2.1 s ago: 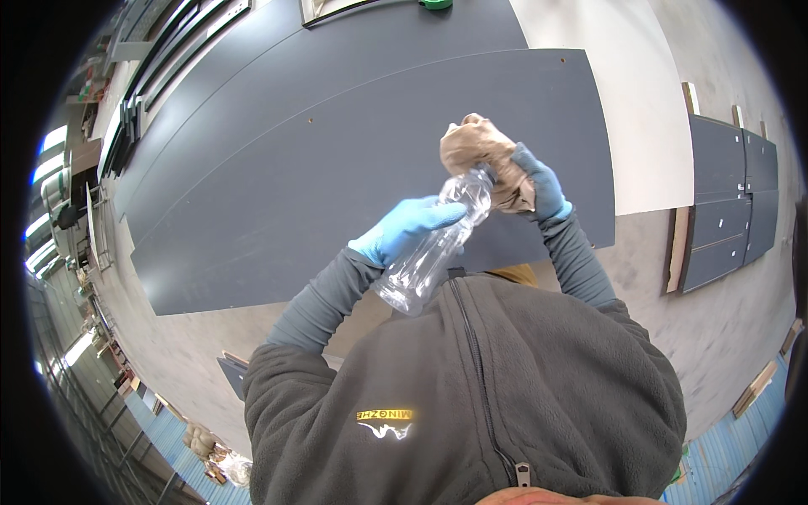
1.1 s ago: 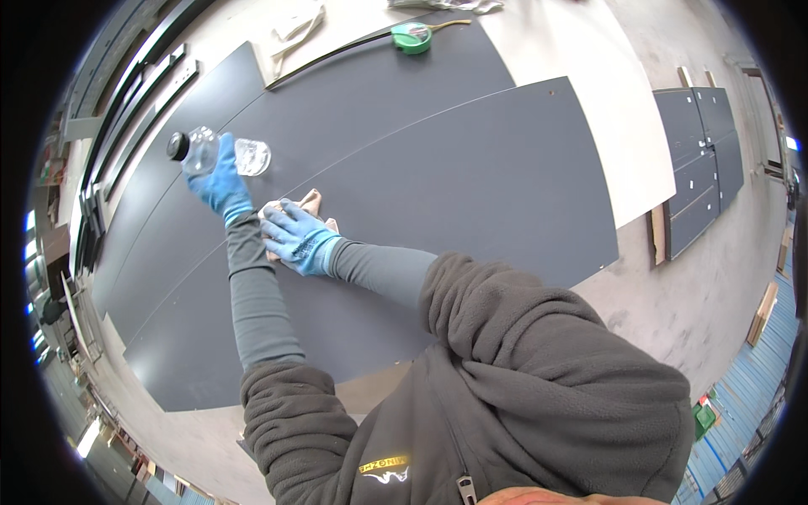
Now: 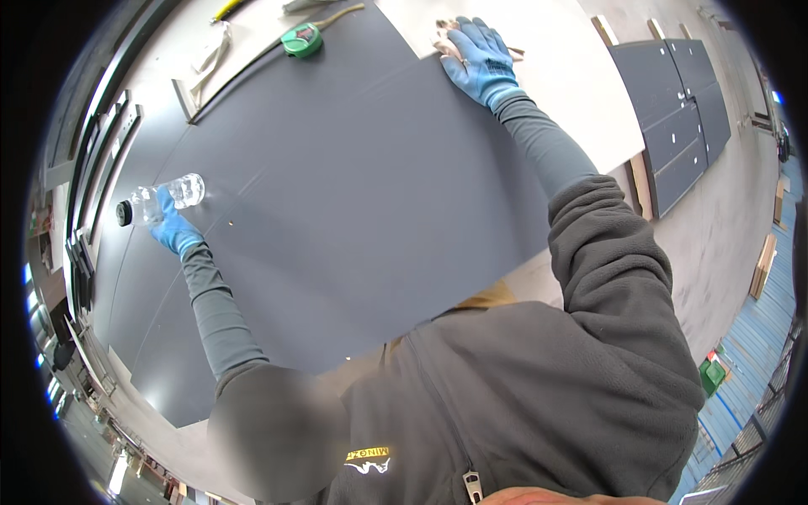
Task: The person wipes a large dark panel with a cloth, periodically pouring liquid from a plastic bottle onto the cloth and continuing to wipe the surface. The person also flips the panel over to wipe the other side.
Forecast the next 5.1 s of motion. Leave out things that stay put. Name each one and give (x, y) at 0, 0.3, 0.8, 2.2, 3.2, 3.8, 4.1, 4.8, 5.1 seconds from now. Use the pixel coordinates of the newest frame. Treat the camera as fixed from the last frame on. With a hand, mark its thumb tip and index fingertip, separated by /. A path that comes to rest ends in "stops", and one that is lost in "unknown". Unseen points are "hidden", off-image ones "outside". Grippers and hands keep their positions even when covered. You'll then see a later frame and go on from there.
clear plastic bottle with black cap: (164, 199) (184, 207) stops
beige cloth: (470, 45) (548, 199) (354, 319) (280, 369) (251, 366) (340, 330) (343, 322) (311, 350) (260, 363)
left hand: (161, 189)/(152, 191) (188, 224)/(171, 245) (230, 292)/(204, 284) (230, 416)/(221, 405) (235, 427)/(226, 415) (242, 398)/(234, 386) (253, 404)/(249, 395) (266, 416)/(264, 406) (269, 416)/(268, 406)
right hand: (446, 56)/(450, 35) (535, 218)/(542, 193) (363, 336)/(343, 317) (289, 388)/(270, 379) (262, 385)/(244, 371) (347, 348)/(334, 344) (341, 341)/(328, 320) (318, 370)/(300, 352) (275, 384)/(255, 369)

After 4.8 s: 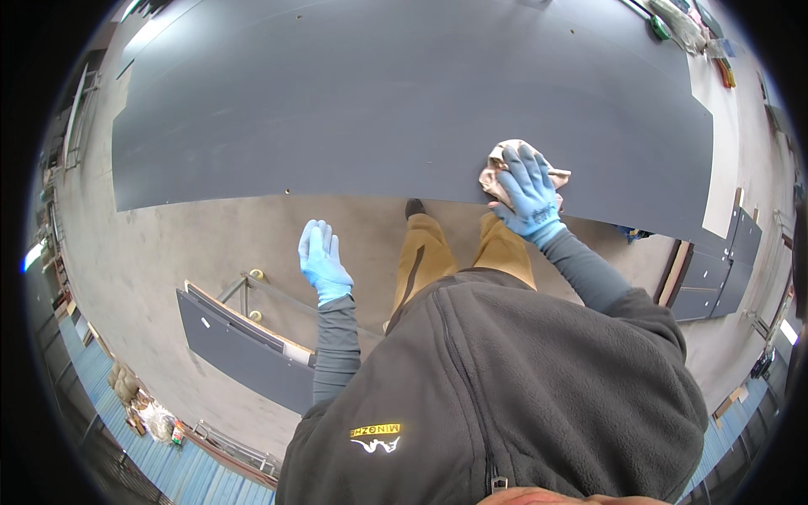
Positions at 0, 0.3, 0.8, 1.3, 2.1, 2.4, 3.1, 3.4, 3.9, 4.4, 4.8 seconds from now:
beige cloth: (518, 174) (410, 147) (447, 154) (514, 179) (321, 227) (319, 225) (688, 230) (665, 163) (290, 233) (325, 190) (707, 213)
left hand: (310, 231)/(309, 221) (314, 234)/(314, 224) (315, 237)/(319, 226) (315, 236)/(322, 224) (280, 268)/(254, 255) (323, 290)/(320, 293) (391, 225)/(380, 223) (384, 236)/(377, 239) (325, 295)/(323, 297) (340, 256)/(308, 246) (407, 221)/(385, 203)
right hand: (488, 204)/(495, 169) (394, 188)/(393, 149) (421, 194)/(424, 158) (485, 213)/(491, 178) (310, 228)/(299, 216) (313, 217)/(298, 204) (682, 212)/(696, 222) (647, 144)/(661, 138) (282, 248)/(281, 242) (335, 150)/(317, 146) (704, 206)/(710, 209)

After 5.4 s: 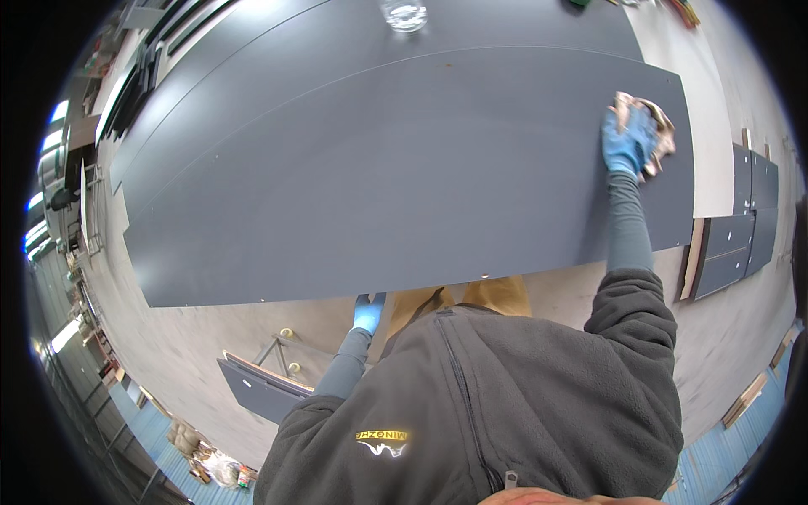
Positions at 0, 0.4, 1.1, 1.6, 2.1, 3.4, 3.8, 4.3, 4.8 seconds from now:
beige cloth: (644, 130) (258, 207) (261, 247) (687, 167) (496, 56) (212, 297) (497, 98) (248, 295) (238, 305)
left hand: (382, 290)/(373, 286) (328, 320)/(331, 318) (267, 312)/(247, 317) (277, 280)/(261, 293) (269, 299)/(265, 310) (275, 340)/(270, 344) (285, 317)/(280, 318) (248, 340)/(252, 339) (225, 330)/(222, 324)
right hand: (606, 108)/(638, 100) (264, 255)/(250, 234) (262, 238)/(255, 225) (679, 148)/(691, 145) (461, 76)/(467, 45) (227, 313)/(209, 293) (478, 100)/(490, 73) (262, 321)/(248, 316) (221, 291)/(222, 298)

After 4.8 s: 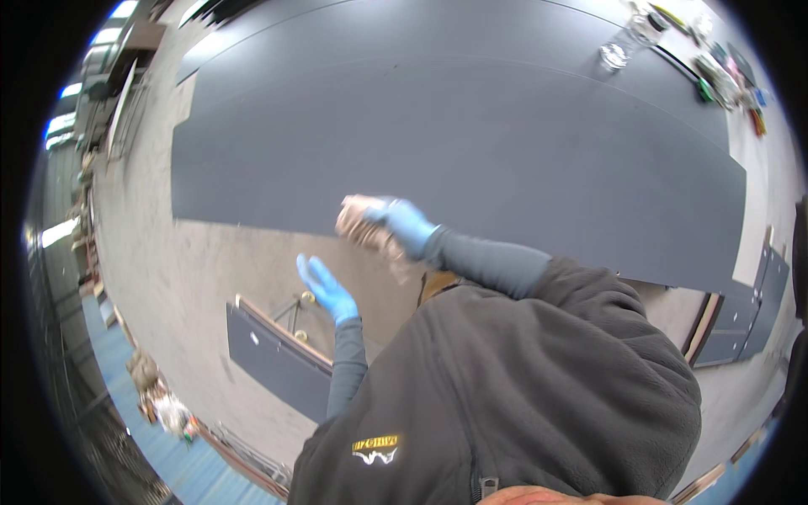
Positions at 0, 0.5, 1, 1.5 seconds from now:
beige cloth: (371, 230) (395, 221) (478, 185) (677, 161)
left hand: (312, 260)/(299, 255) (347, 213)/(389, 188) (465, 157)/(453, 149) (525, 143)/(497, 124)
right hand: (357, 205)/(348, 215) (400, 211)/(388, 187) (493, 199)/(466, 164) (667, 174)/(679, 157)

